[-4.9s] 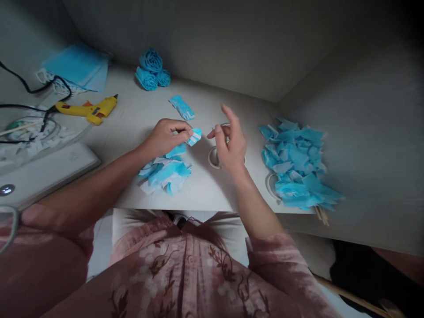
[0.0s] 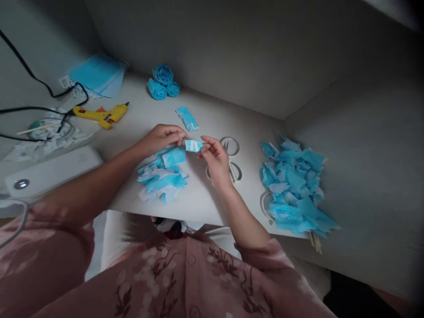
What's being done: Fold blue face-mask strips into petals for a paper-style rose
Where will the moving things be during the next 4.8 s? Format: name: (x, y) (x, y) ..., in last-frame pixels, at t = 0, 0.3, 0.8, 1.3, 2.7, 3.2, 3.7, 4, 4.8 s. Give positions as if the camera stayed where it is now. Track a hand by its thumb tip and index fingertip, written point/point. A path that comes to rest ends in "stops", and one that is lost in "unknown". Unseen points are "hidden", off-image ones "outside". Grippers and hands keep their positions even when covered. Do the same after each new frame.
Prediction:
small blue mask piece: (193, 146) (194, 147) (194, 143) (196, 146) (193, 149) (206, 139) (207, 130) (200, 138) (198, 140)
left hand: (185, 137)/(184, 143) (189, 144)/(188, 145) (188, 145)/(186, 145) (191, 148)/(188, 147) (193, 149)/(189, 149) (176, 117)/(182, 123) (175, 121)/(181, 125) (175, 123)/(181, 126) (176, 120)/(182, 129)
right hand: (200, 146)/(201, 139) (200, 147)/(201, 139) (205, 142)/(203, 138) (203, 143)/(201, 140) (197, 148)/(197, 141) (212, 139)/(210, 135) (209, 135)/(203, 127) (201, 136)/(199, 127) (195, 141)/(189, 133)

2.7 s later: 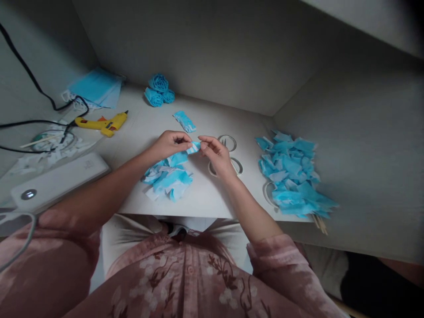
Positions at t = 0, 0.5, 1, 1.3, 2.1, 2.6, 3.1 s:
small blue mask piece: (193, 148) (204, 139) (204, 130) (198, 139) stops
white-handled scissors: (226, 159) (226, 159) (226, 159) (226, 159) (226, 159) (221, 155) (235, 152)
left hand: (195, 146)/(191, 147) (176, 118)/(182, 123) (175, 123)/(181, 125) (175, 124)/(181, 126) (176, 122)/(182, 130) (174, 121)/(179, 129) (170, 121)/(176, 128)
right hand: (199, 144)/(198, 139) (210, 137)/(208, 133) (207, 134)/(201, 127) (200, 135)/(196, 127) (196, 139)/(189, 133) (218, 164)/(218, 148) (234, 160)/(234, 146)

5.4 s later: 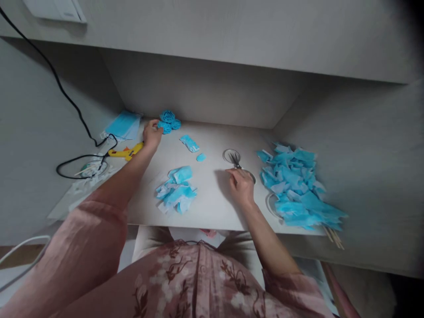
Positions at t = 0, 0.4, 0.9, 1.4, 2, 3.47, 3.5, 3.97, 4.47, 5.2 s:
blue mask rose on a stick: (168, 117) (166, 116) (167, 104) (193, 148) (195, 160) (196, 162) (196, 161) (198, 163) (214, 148) (215, 145)
left hand: (161, 128)/(159, 122) (172, 110)/(166, 107) (161, 98)/(163, 95) (190, 136)/(194, 145) (213, 178)/(200, 137) (205, 180)/(189, 129) (205, 182)/(188, 129) (207, 181)/(193, 130) (165, 144)/(155, 113) (172, 128)/(161, 118)
right hand: (233, 176)/(225, 172) (232, 178)/(224, 174) (232, 177)/(225, 174) (201, 166)/(196, 160) (200, 171)/(198, 175) (202, 169)/(200, 172) (202, 168)/(200, 172) (201, 171)/(198, 173) (208, 161)/(205, 163) (210, 160)/(208, 162)

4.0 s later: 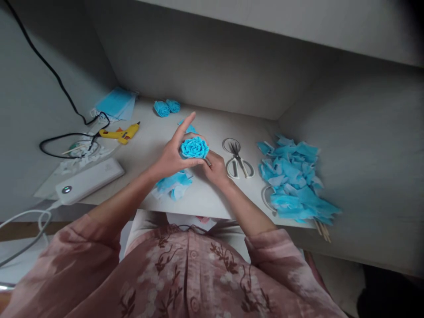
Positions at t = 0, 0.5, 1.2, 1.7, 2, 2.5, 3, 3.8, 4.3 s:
blue mask rose on a stick: (195, 148) (214, 133) (216, 133) (214, 135) (214, 133) (214, 124) (211, 135) stops
blue mask rose on a stick: (161, 109) (161, 109) (161, 109) (161, 109) (161, 109) (162, 107) (156, 102) (201, 143) (201, 150)
left hand: (204, 169)/(192, 111) (160, 126)/(150, 88) (170, 110)/(159, 99) (170, 105)/(161, 91) (169, 93)/(168, 86) (169, 109)/(164, 96) (160, 98)/(154, 96) (199, 164)/(201, 118) (212, 166)/(209, 121)
right hand: (199, 158)/(195, 160) (206, 148)/(203, 150) (208, 148)/(206, 149) (206, 149)/(204, 152) (208, 148)/(205, 150) (220, 141)/(219, 135) (220, 148)/(217, 144) (205, 151)/(202, 157) (201, 155)/(196, 158)

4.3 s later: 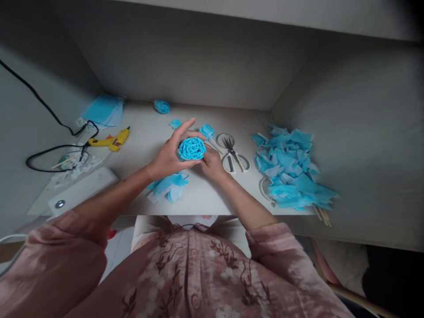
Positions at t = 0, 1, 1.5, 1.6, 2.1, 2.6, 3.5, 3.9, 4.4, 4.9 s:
blue mask rose on a stick: (191, 149) (173, 131) (150, 112) stops
blue mask rose on a stick: (162, 107) (162, 107) (162, 107) (162, 107) (162, 107) (162, 107) (181, 92) (203, 133) (201, 144) (200, 143)
left hand: (203, 164)/(196, 119) (181, 146)/(184, 125) (155, 116)/(157, 111) (155, 115)/(158, 111) (154, 112)/(143, 90) (159, 104)/(141, 82) (181, 83)/(183, 83) (206, 128)/(213, 121) (209, 165)/(218, 126) (207, 163)/(214, 125)
right hand: (193, 154)/(190, 158) (194, 150)/(188, 147) (198, 150)/(191, 148) (198, 151)/(191, 149) (197, 152)/(190, 151) (195, 153)/(189, 152) (207, 141)/(211, 121) (204, 143)/(200, 140) (196, 153)/(194, 154) (196, 152)/(194, 153)

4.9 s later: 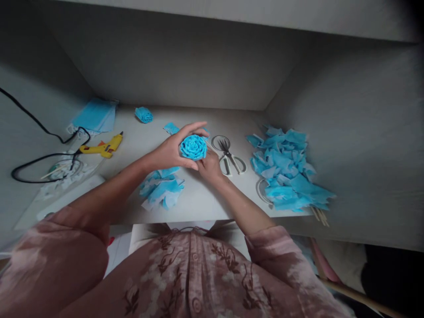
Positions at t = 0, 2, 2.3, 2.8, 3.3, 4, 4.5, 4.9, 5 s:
blue mask rose on a stick: (201, 135) (201, 135) (201, 135) (201, 135) (201, 135) (201, 136) (191, 126) (185, 134) (186, 135)
blue mask rose on a stick: (193, 148) (158, 110) stops
left hand: (201, 169)/(207, 129) (157, 115)/(163, 103) (147, 108)/(143, 96) (150, 118)/(148, 107) unknown
right hand: (191, 156)/(189, 157) (195, 153)/(187, 149) (194, 153)/(187, 150) (193, 154)/(186, 151) (193, 155)/(186, 152) (214, 149)/(213, 150) (194, 147)/(191, 150) (199, 147)/(204, 124) (193, 153)/(204, 121)

